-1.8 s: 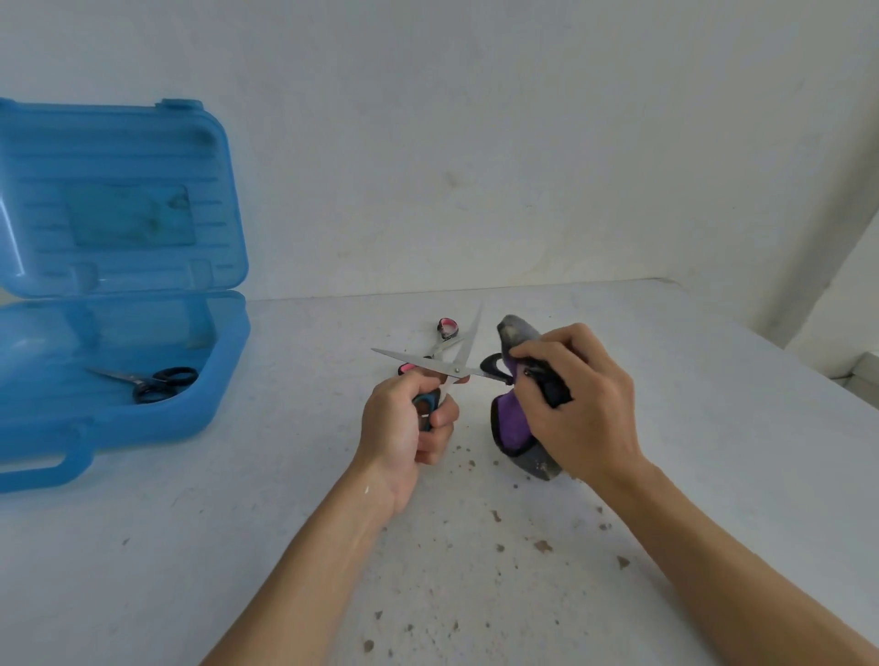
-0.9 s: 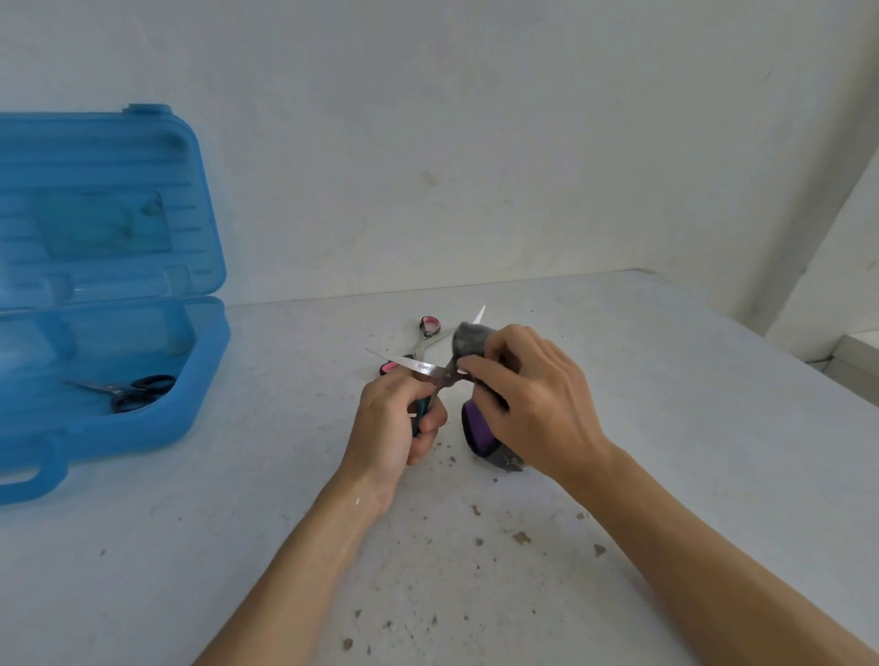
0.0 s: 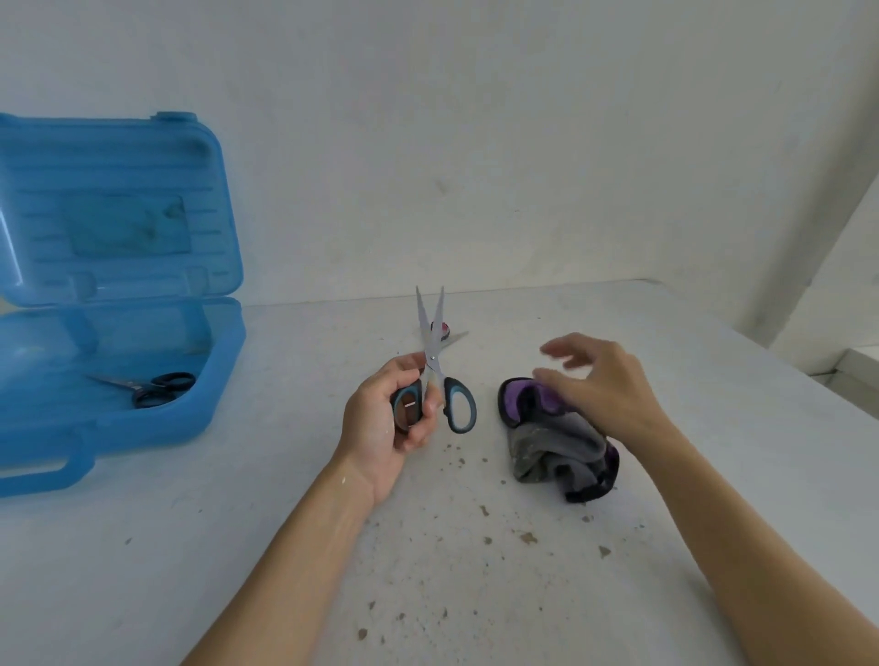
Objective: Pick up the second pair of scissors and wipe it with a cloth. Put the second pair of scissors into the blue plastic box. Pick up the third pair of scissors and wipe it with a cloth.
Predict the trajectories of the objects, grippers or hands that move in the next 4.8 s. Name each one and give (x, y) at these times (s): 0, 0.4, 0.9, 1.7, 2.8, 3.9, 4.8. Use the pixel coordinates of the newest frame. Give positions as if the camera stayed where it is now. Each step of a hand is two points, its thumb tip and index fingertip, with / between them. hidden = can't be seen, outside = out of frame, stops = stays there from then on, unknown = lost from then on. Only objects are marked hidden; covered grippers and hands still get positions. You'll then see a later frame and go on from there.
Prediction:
scissors with black and blue handles: (433, 364) (435, 354) (404, 349) (135, 300) (52, 412) stops
scissors with black and red handles: (441, 342) (441, 342) (441, 342) (441, 342) (441, 342) (427, 328) (447, 344)
left hand: (415, 378)/(434, 369) (421, 362)/(457, 362) (399, 356)/(423, 331) outside (185, 342)/(186, 335) (415, 343)/(413, 346) (458, 387)/(453, 379)
right hand: (543, 370)/(542, 358) (472, 389)/(464, 374) (443, 370)/(447, 362) (114, 320)/(131, 321) (352, 324)/(350, 326) (500, 343)/(507, 344) (591, 458)/(560, 416)

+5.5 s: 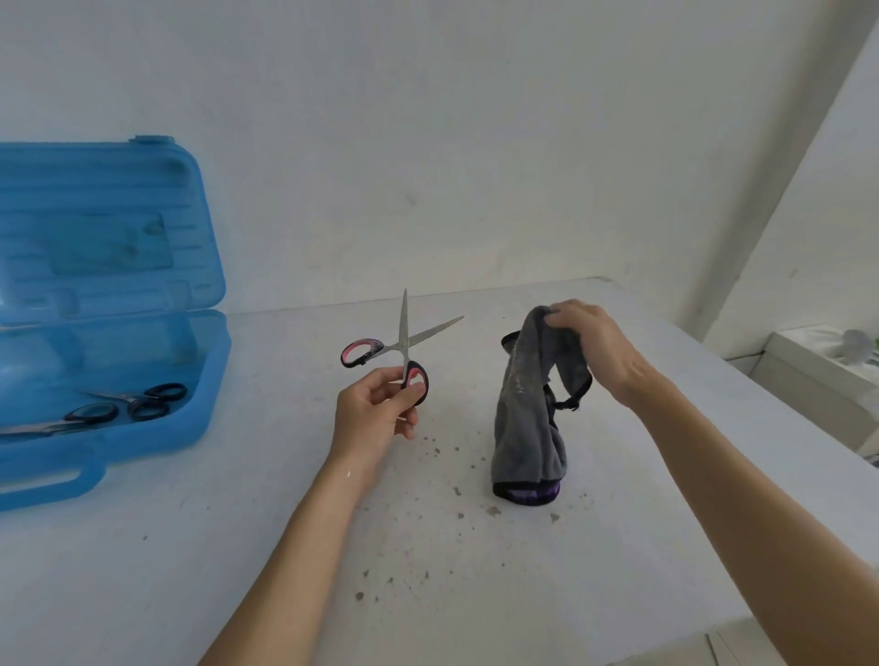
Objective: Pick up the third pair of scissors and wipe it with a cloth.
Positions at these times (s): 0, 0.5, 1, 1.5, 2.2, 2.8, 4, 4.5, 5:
scissors with black and red handles: (404, 345) (395, 338) (383, 332) (380, 334) (411, 362) (429, 371) (427, 373) (417, 369) (414, 369)
gray and purple cloth: (533, 409) (523, 395) (515, 367) (519, 379) (486, 420) (491, 422) (516, 409) (459, 414) (458, 421)
left hand: (420, 387)/(416, 377) (414, 381)/(410, 368) (412, 376)/(407, 362) (418, 379)/(373, 343) (410, 391)/(403, 359) (418, 389)/(412, 355) (413, 391)/(409, 355) (414, 391)/(406, 355) (412, 389)/(399, 352)
right hand: (545, 310)/(552, 339) (538, 299)/(533, 316) (537, 253)/(513, 293) (469, 305)/(470, 290) (454, 361)/(442, 343) (467, 358)/(456, 349) (515, 341)/(508, 338) (448, 383)/(432, 372) (440, 387)/(430, 376)

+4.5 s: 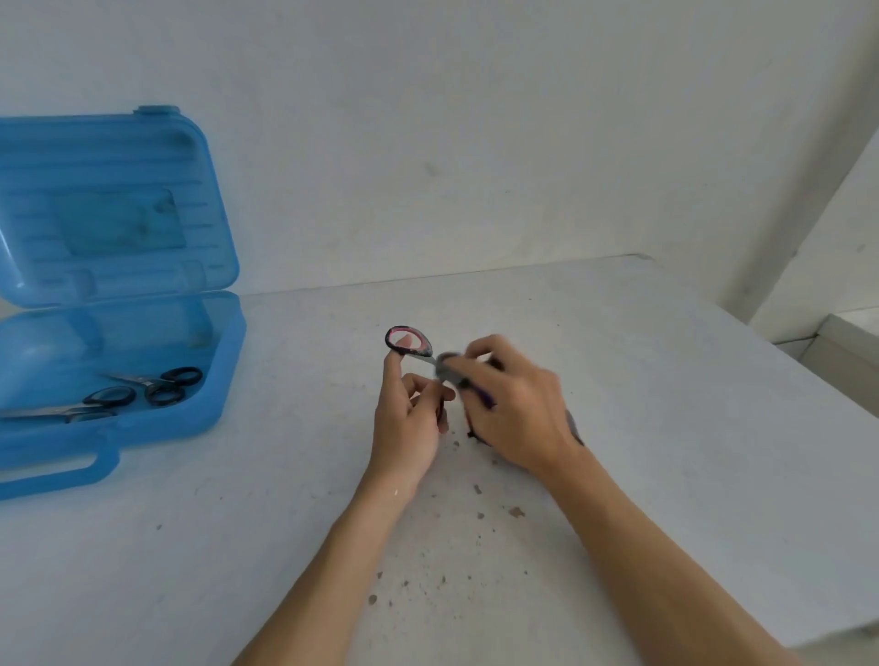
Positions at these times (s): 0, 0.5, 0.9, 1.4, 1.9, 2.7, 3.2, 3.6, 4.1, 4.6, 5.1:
scissors with black and red handles: (434, 361) (431, 360) (410, 360) (407, 357) (436, 348) (434, 347) (423, 352) (450, 351) (464, 369) (457, 374) (454, 374)
gray and purple cloth: (481, 405) (478, 413) (485, 415) (482, 415) (502, 423) (486, 431) (508, 426) (491, 437) (498, 441) (495, 441) (505, 447)
left hand: (432, 381)/(424, 342) (430, 379)/(416, 338) (400, 374)/(385, 340) (398, 370)/(379, 337) (434, 364)/(434, 357) (427, 357)/(413, 329) (417, 359)/(383, 316) (457, 380)/(454, 326) (463, 394)/(454, 333) (460, 405)/(444, 338) (466, 399)/(459, 346)
right hand: (468, 374)/(451, 361) (460, 377)/(449, 365) (480, 368)/(477, 360) (476, 360)/(472, 348) (489, 352)/(477, 356) (473, 363)/(458, 366) (510, 345)/(496, 337) (474, 360)/(460, 341) (476, 340)/(478, 334) (464, 345)/(450, 329) (461, 367)/(443, 350)

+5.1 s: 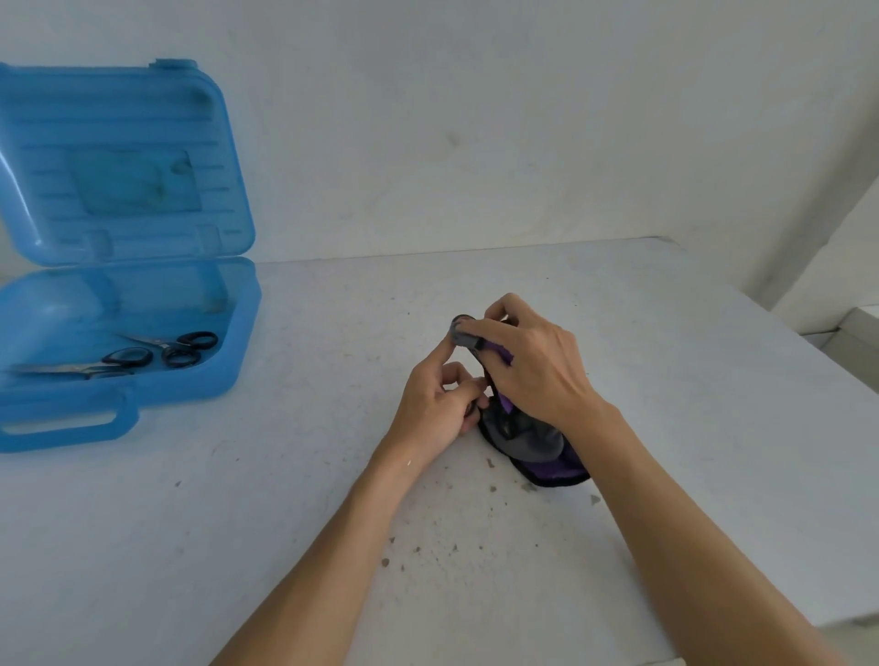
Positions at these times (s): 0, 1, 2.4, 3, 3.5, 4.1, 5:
scissors with black and red handles: (471, 349) (475, 350) (441, 333) (432, 330) (419, 326) (432, 319) (436, 339)
gray and purple cloth: (519, 423) (521, 437) (550, 398) (494, 428) (483, 424) (492, 422) (521, 423)
left hand: (482, 374)/(477, 321) (480, 374)/(467, 316) (439, 345)/(432, 330) (434, 344)/(430, 327) (424, 340)/(427, 330) (437, 336)/(423, 320) (453, 329)/(466, 344)
right hand: (478, 341)/(461, 324) (490, 365)/(472, 348) (567, 301)/(562, 292) (463, 362)/(454, 349) (463, 359)/(454, 342) (452, 359)/(461, 346) (490, 361)/(485, 333)

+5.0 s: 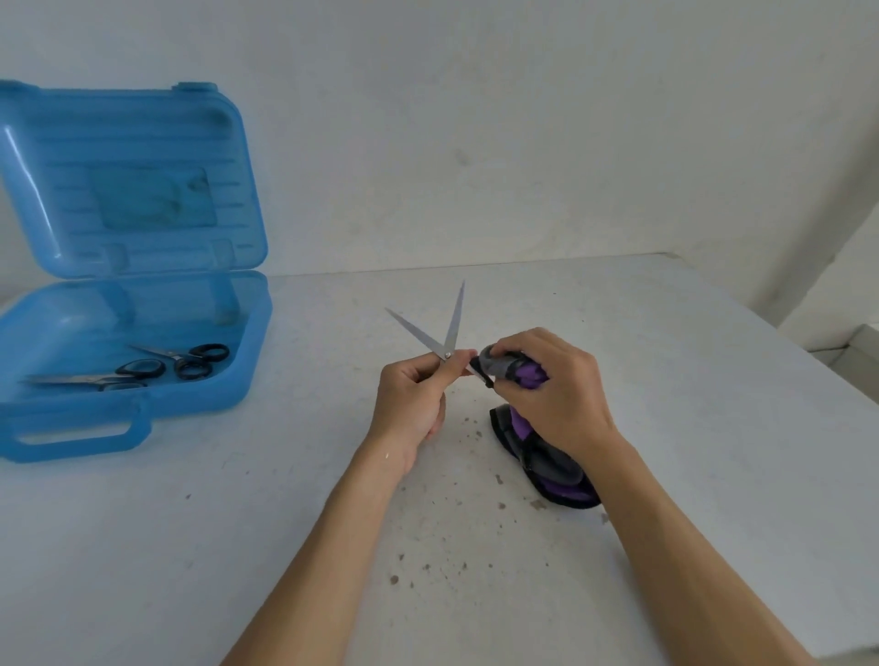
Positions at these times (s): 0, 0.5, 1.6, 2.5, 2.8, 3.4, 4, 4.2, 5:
scissors with black and red handles: (446, 354) (434, 356) (439, 343) (441, 339) (449, 352) (473, 386) (479, 394) (488, 406) (448, 363)
gray and purple cloth: (530, 439) (517, 446) (531, 442) (511, 457) (531, 434) (538, 436) (546, 427) (541, 431) (567, 404)
left hand: (463, 345)/(476, 360) (453, 346)/(464, 360) (450, 338)/(463, 334) (452, 342)/(460, 319) (462, 349)/(475, 333) (489, 404)/(494, 380) (487, 422)/(492, 412) (505, 430)/(503, 411) (411, 332)/(467, 354)
right hand: (499, 377)/(495, 349) (475, 379)/(476, 370) (496, 364)/(492, 364) (459, 389)/(457, 362) (520, 345)/(517, 325) (512, 352)/(502, 335) (490, 397)/(463, 387) (509, 353)/(491, 340) (586, 315)/(579, 301)

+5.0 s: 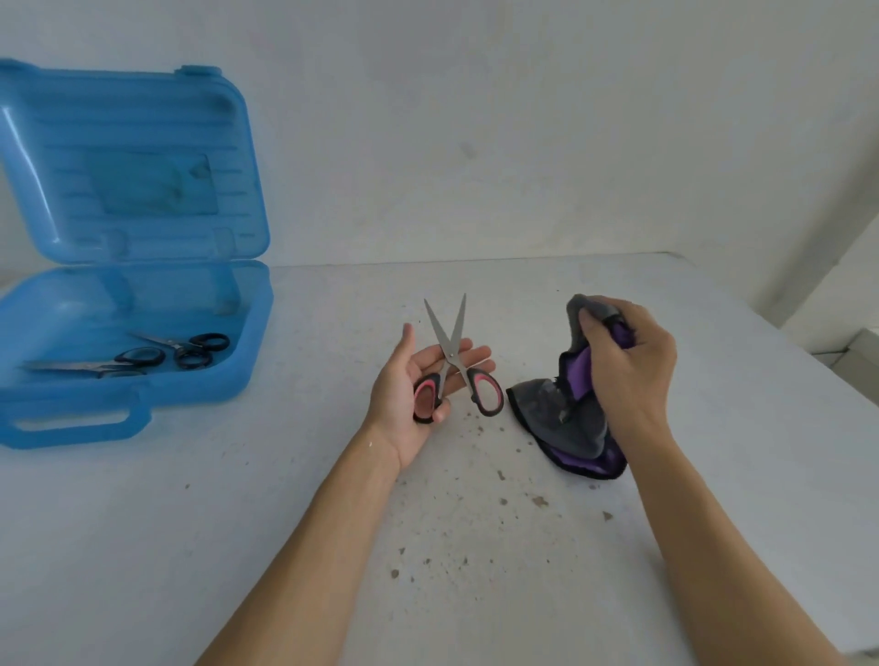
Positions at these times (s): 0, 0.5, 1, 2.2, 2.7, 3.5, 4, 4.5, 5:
scissors with black and red handles: (452, 357) (447, 348) (459, 344) (442, 347) (441, 352) (441, 343) (436, 342) (425, 329) (424, 332)
gray and purple cloth: (571, 401) (524, 438) (538, 440) (523, 443) (518, 445) (506, 441) (507, 432) (526, 416) (546, 415)
left hand: (416, 326)/(471, 349) (451, 348)/(468, 347) (465, 347)/(482, 345) (443, 344)/(464, 337) (441, 353)/(463, 346) (440, 350)/(459, 344) (433, 341)/(451, 336) (425, 335)/(446, 329) (422, 336)/(444, 332)
right hand: (592, 312)/(586, 297) (482, 379)/(475, 363) (502, 369)/(501, 362) (478, 392)/(469, 370) (475, 413)/(444, 406) (457, 403)/(434, 390) (467, 389)/(449, 366) (504, 360)/(501, 338) (540, 354)/(526, 345)

